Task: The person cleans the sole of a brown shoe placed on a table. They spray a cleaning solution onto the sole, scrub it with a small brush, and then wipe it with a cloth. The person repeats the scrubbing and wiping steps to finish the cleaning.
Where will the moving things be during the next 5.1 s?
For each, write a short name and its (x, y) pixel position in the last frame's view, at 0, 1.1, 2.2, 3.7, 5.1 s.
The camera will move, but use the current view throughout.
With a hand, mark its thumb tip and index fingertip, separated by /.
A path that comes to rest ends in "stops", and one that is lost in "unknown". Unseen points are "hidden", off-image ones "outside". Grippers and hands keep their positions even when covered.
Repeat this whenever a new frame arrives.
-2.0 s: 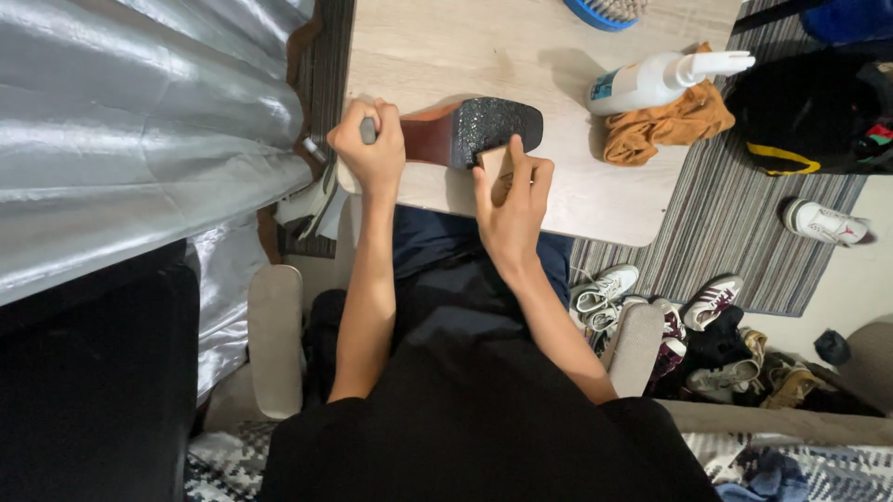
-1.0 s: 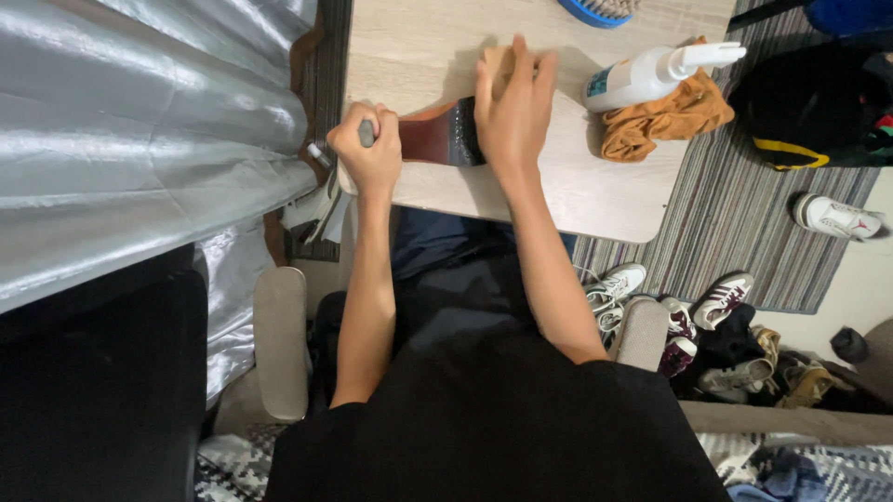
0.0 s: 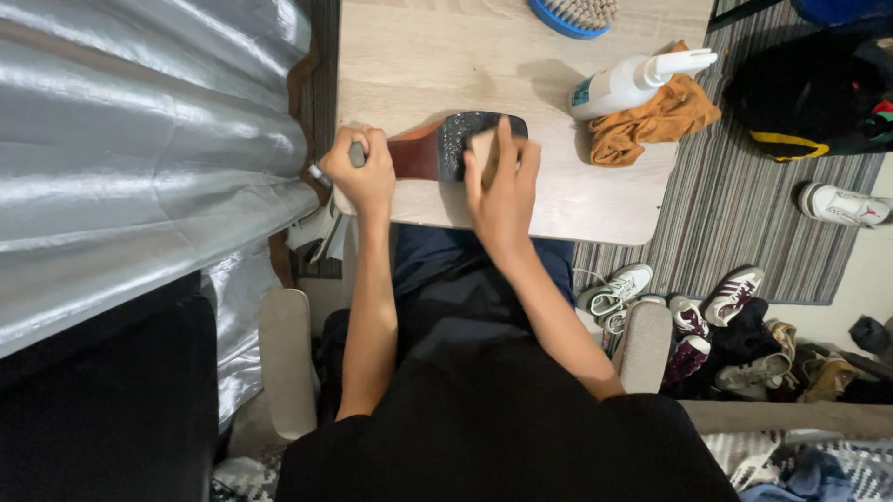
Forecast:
small wooden scrub brush: (487, 153) (483, 68) (484, 153) (477, 81) (480, 106)
right hand: (469, 156)/(508, 118) (466, 63)/(498, 33) (469, 153)/(496, 116) (463, 74)/(493, 41) (468, 104)/(487, 88)

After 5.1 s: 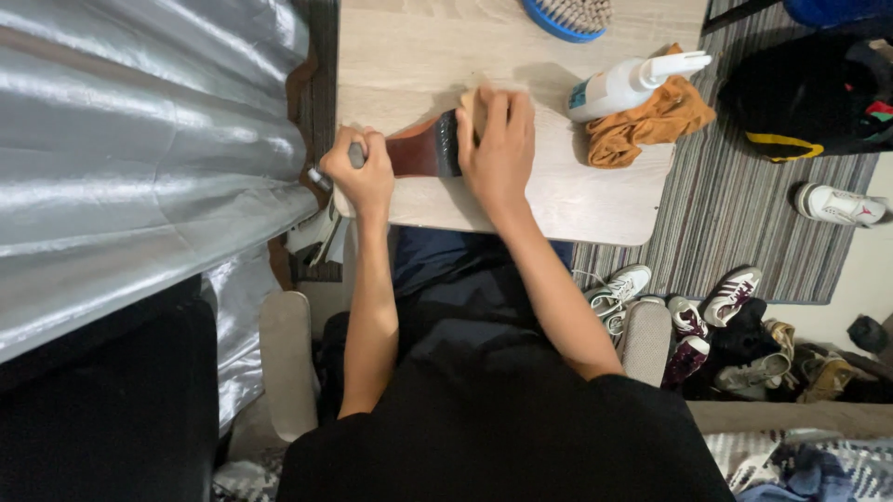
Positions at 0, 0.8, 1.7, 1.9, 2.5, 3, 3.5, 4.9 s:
small wooden scrub brush: (476, 112) (477, 86) (477, 92) (480, 145) (482, 67) (479, 104) (484, 118) (488, 72)
right hand: (463, 109)/(482, 93) (464, 81)/(485, 67) (464, 89)/(484, 70) (467, 145)/(491, 121) (470, 63)/(492, 48) (467, 100)/(492, 83) (475, 112)/(494, 97) (474, 62)/(494, 48)

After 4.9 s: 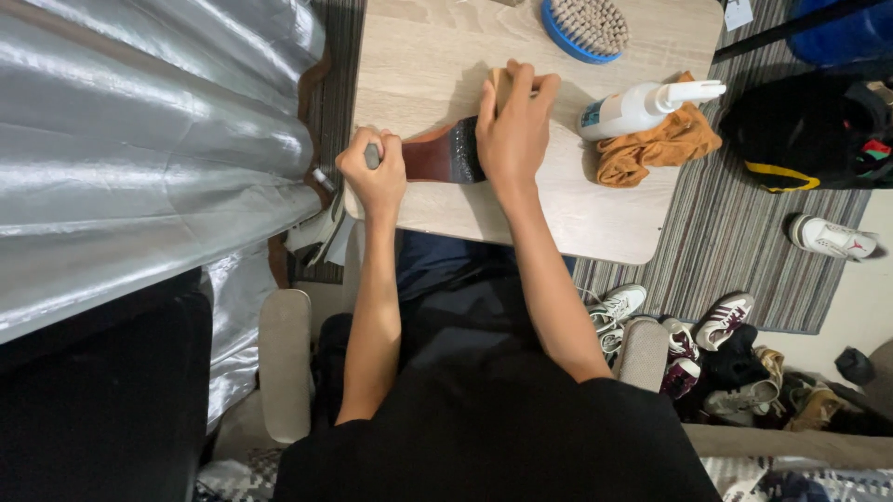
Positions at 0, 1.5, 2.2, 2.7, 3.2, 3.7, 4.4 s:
small wooden scrub brush: (502, 91) (507, 86) (499, 80) (501, 122) (504, 167) (505, 122) (499, 143)
right hand: (489, 80)/(509, 68) (495, 78)/(513, 64) (486, 76)/(508, 58) (491, 111)/(508, 101) (492, 160)/(510, 142) (493, 114)/(510, 94) (490, 134)/(504, 126)

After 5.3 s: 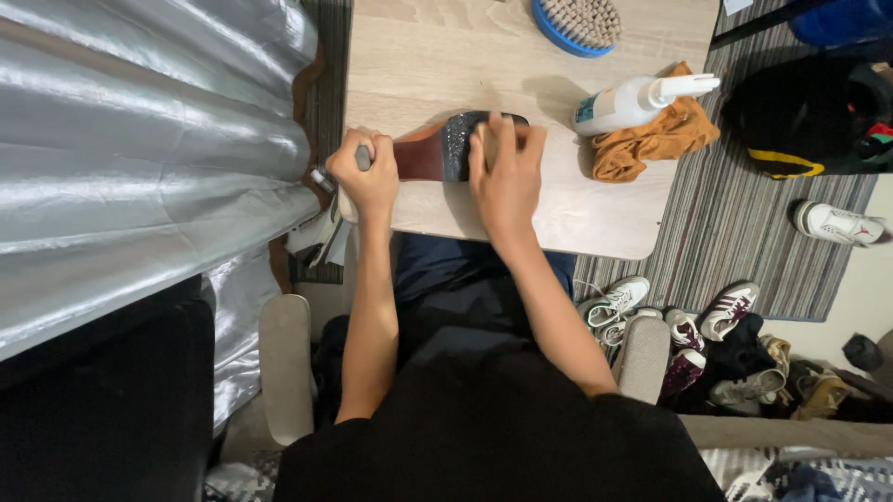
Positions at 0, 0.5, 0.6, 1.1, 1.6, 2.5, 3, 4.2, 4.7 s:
brown high-heeled shoe with black sole: (434, 152) (436, 152) (435, 153) (436, 152) (436, 149) (423, 147) (402, 145) (420, 198) (409, 201)
small wooden scrub brush: (488, 144) (492, 154) (490, 162) (490, 125) (549, 228) (537, 257) stops
orange cloth: (652, 137) (652, 137) (652, 137) (652, 137) (652, 137) (662, 135) (598, 152) (428, 140) (454, 177)
left hand: (371, 136)/(368, 164) (372, 133)/(372, 165) (372, 133)/(371, 166) (374, 132)/(371, 161) (370, 133)/(373, 161) (348, 133)/(358, 164) (331, 140)/(338, 165) (342, 147)/(344, 175) (349, 141)/(349, 169)
right hand: (478, 137)/(493, 115) (486, 145)/(503, 128) (486, 152)/(504, 135) (475, 106)/(495, 87) (553, 188)/(560, 165) (633, 134)/(659, 119) (570, 183)/(601, 151) (475, 102)/(451, 75) (465, 192)/(446, 146)

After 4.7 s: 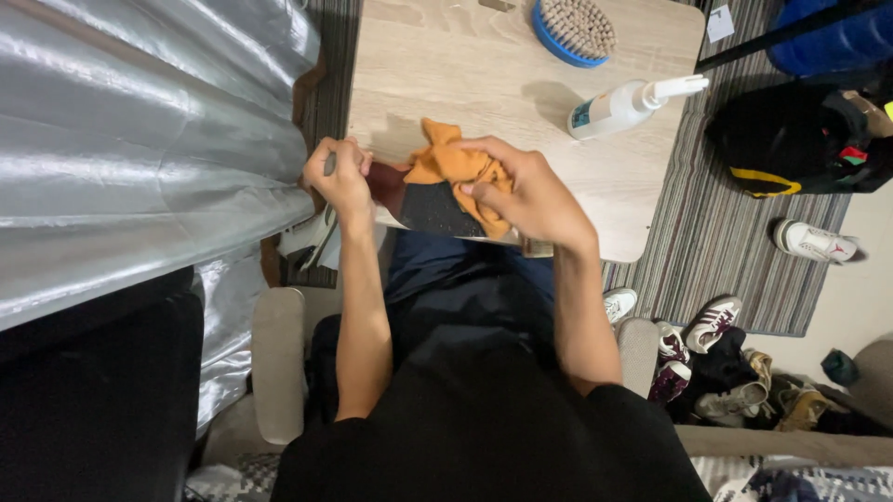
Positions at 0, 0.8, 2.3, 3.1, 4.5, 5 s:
brown high-heeled shoe with black sole: (410, 199) (420, 156) stops
orange cloth: (460, 170) (521, 118) (478, 137) (493, 126) (458, 89) (454, 97)
right hand: (468, 189)/(451, 144) (506, 137)/(553, 94) (475, 144)/(477, 118) (502, 139)/(492, 118) (450, 89)/(461, 105) (456, 71)/(461, 105)

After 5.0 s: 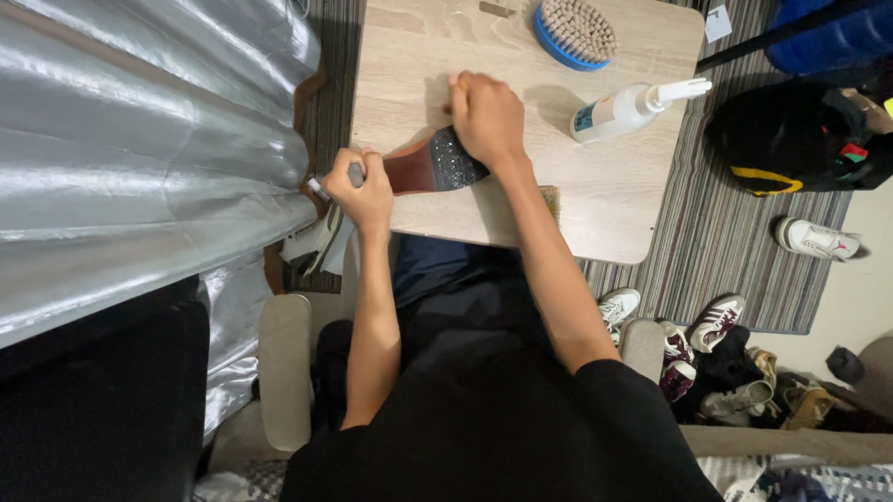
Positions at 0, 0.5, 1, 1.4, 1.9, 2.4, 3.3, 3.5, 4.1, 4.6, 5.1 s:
orange cloth: (452, 106) (440, 112) (428, 117) (430, 99) (465, 69) (457, 116) (511, 76) (489, 106) (465, 158) (481, 126) (517, 127)
right hand: (454, 79)/(459, 113) (424, 139)/(434, 130) (422, 103)/(438, 113) (430, 78)/(444, 103) (474, 48)/(471, 75) (463, 94)/(470, 122) (506, 69)/(504, 73) (482, 112)/(488, 100) (468, 171)/(463, 153) (485, 142)/(478, 128) (522, 143)/(514, 129)

